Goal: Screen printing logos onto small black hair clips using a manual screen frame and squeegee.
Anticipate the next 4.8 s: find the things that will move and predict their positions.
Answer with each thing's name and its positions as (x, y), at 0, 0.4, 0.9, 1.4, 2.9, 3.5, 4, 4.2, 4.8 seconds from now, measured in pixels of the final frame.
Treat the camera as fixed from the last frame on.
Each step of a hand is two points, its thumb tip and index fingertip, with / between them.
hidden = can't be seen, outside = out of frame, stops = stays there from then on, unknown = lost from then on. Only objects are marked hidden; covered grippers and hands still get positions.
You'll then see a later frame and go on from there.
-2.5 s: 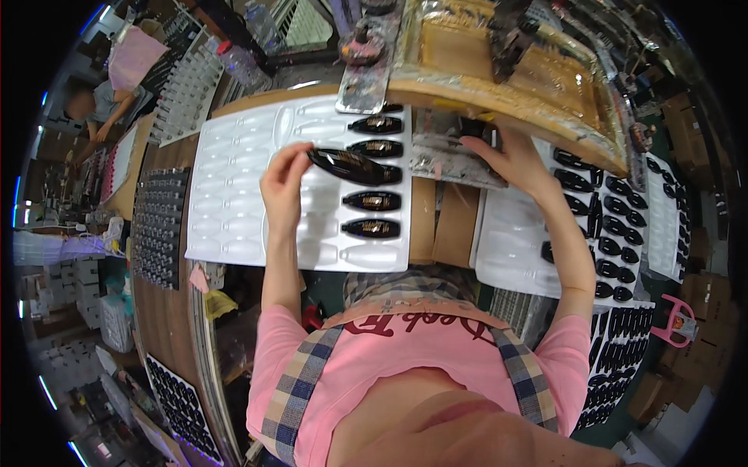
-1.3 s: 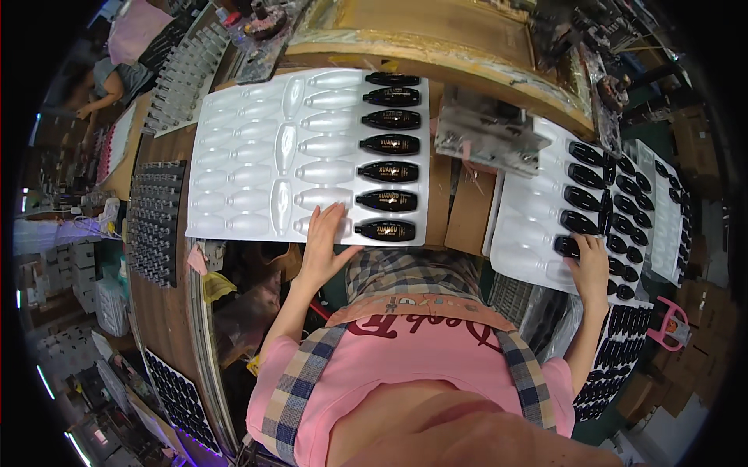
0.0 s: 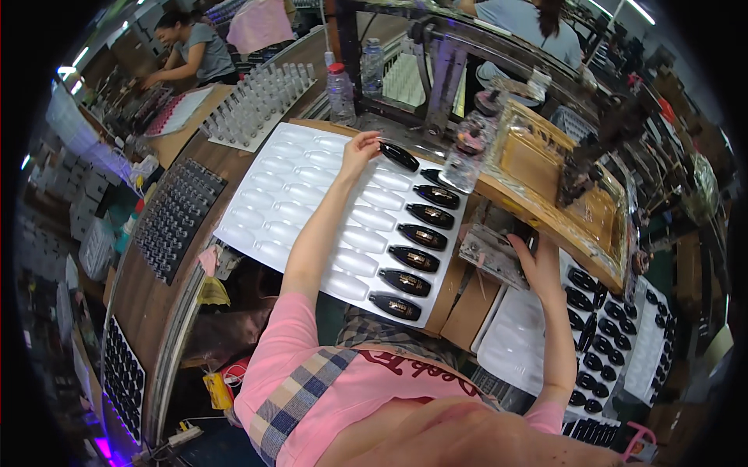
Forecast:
glossy black oval bottle: (399, 155) (396, 160) (396, 158) (400, 161) (412, 162) stops
glossy black oval bottle: (522, 233) (520, 233) (518, 232) (526, 234) hidden hidden (391, 176) (391, 173) (423, 169)
glossy black oval bottle: hidden hidden hidden hidden (570, 339) (563, 256) hidden hidden hidden
glossy black oval bottle: (574, 319) (574, 319) (574, 319) (574, 319) (574, 319) hidden hidden hidden (589, 303)
left hand: (379, 144)/(379, 133) (381, 155)/(382, 148) (378, 152)/(377, 143) (378, 154)/(379, 145) (408, 148)/(405, 135) (504, 151)/(508, 141) (367, 154)/(365, 160) (370, 155)/(366, 160) (453, 170)/(455, 157)
right hand: (513, 240)/(528, 221) (526, 242)/(541, 220) (519, 240)/(537, 225) (516, 241)/(535, 224) (564, 350)/(580, 336) (539, 249)/(556, 228) (558, 261)/(570, 245) (566, 286)/(586, 272) (577, 316)/(594, 300)

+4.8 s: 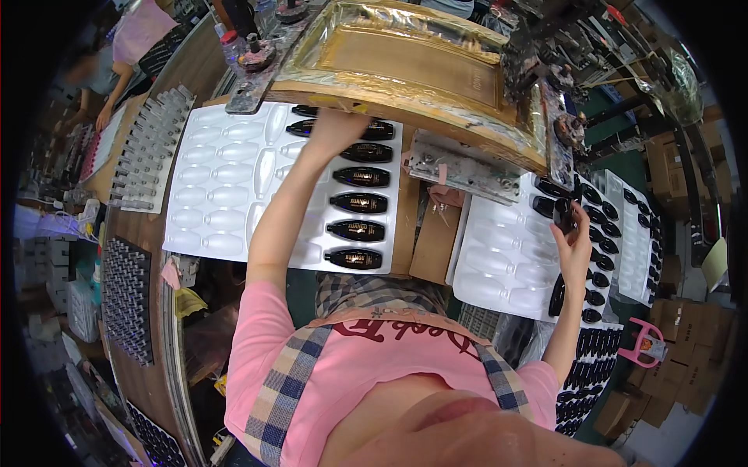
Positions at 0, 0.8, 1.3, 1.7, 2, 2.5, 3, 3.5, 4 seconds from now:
glossy black oval bottle: hidden (301, 138) (317, 146) stops
glossy black oval bottle: (565, 215) hidden hidden hidden (354, 113) (308, 170) stops
glossy black oval bottle: (545, 207) (545, 207) (553, 200) (521, 162) (482, 150) (446, 130) (409, 112) (374, 97) (295, 188)
glossy black oval bottle: (552, 187) (552, 187) (552, 187) (552, 187) (552, 187) (543, 183) (548, 186) (477, 149) hidden
left hand: (371, 101)/(370, 86) (274, 126)/(275, 124) (322, 114)/(322, 106) (429, 85)/(430, 74) (327, 89)/(330, 88) (284, 157)/(280, 167) (372, 105)/(366, 95) (354, 74)/(357, 74) (270, 175)/(271, 183)
right hand: (553, 229)/(569, 210) (533, 173)/(542, 162) (550, 213)/(563, 195) (501, 164)/(513, 139) (462, 154)/(475, 131) (546, 193)/(554, 174) (540, 195)/(553, 174) (452, 153)/(468, 130) (540, 168)/(542, 158)

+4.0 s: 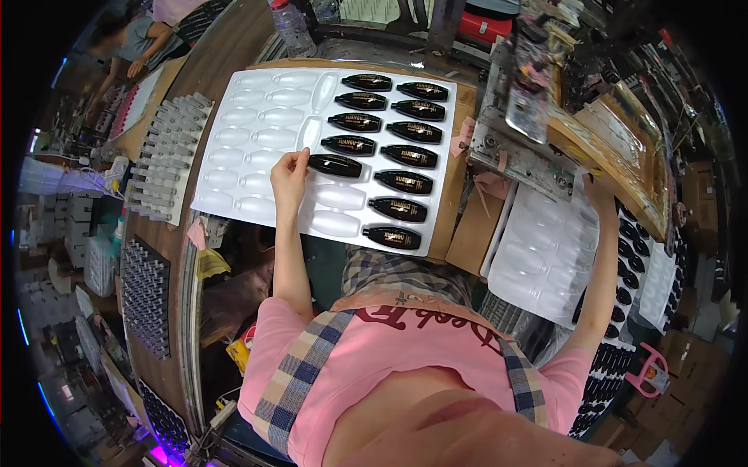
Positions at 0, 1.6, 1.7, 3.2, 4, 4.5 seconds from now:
glossy black oval bottle: (334, 165) (351, 157) stops
glossy black oval bottle: hidden (333, 182) (333, 182) (352, 182) stops
glossy black oval bottle: hidden hidden hidden hidden (336, 212) (351, 202)
glossy black oval bottle: hidden hidden hidden hidden (603, 244) (597, 199)
left hand: (308, 150)/(309, 157) (302, 167)/(304, 168) (304, 168)/(305, 170) (416, 47)/(423, 45) (306, 205)/(303, 204) (452, 89)/(455, 78)
right hand: (590, 178)/(593, 167) (602, 181)/(615, 173) (603, 185)/(615, 181) (511, 147)/(528, 123) (599, 248)/(615, 238) (600, 208)/(607, 191)

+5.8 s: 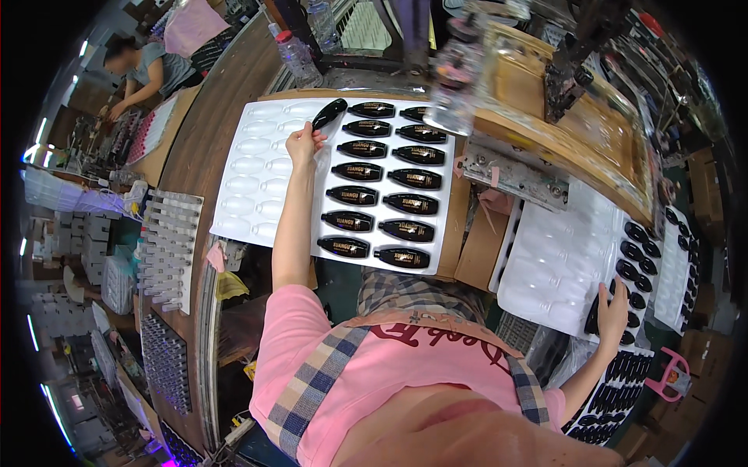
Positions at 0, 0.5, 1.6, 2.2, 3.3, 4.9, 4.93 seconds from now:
glossy black oval bottle: hidden hidden hidden (309, 142) (317, 169) stops
glossy black oval bottle: (596, 313) (598, 308) (585, 199) hidden hidden (302, 221) (302, 221)
left hand: (309, 122)/(309, 130) (314, 129)/(309, 128) (485, 100)/(490, 88) (286, 155)/(284, 148) (395, 138)/(391, 127) (294, 253)/(295, 244) (295, 252)/(295, 243)
right hand: (606, 285)/(621, 277) (597, 302)/(611, 295) (576, 209)/(591, 183) (521, 182)/(535, 151) (605, 323)/(615, 322) (617, 280)/(630, 271) (617, 282)/(630, 274)

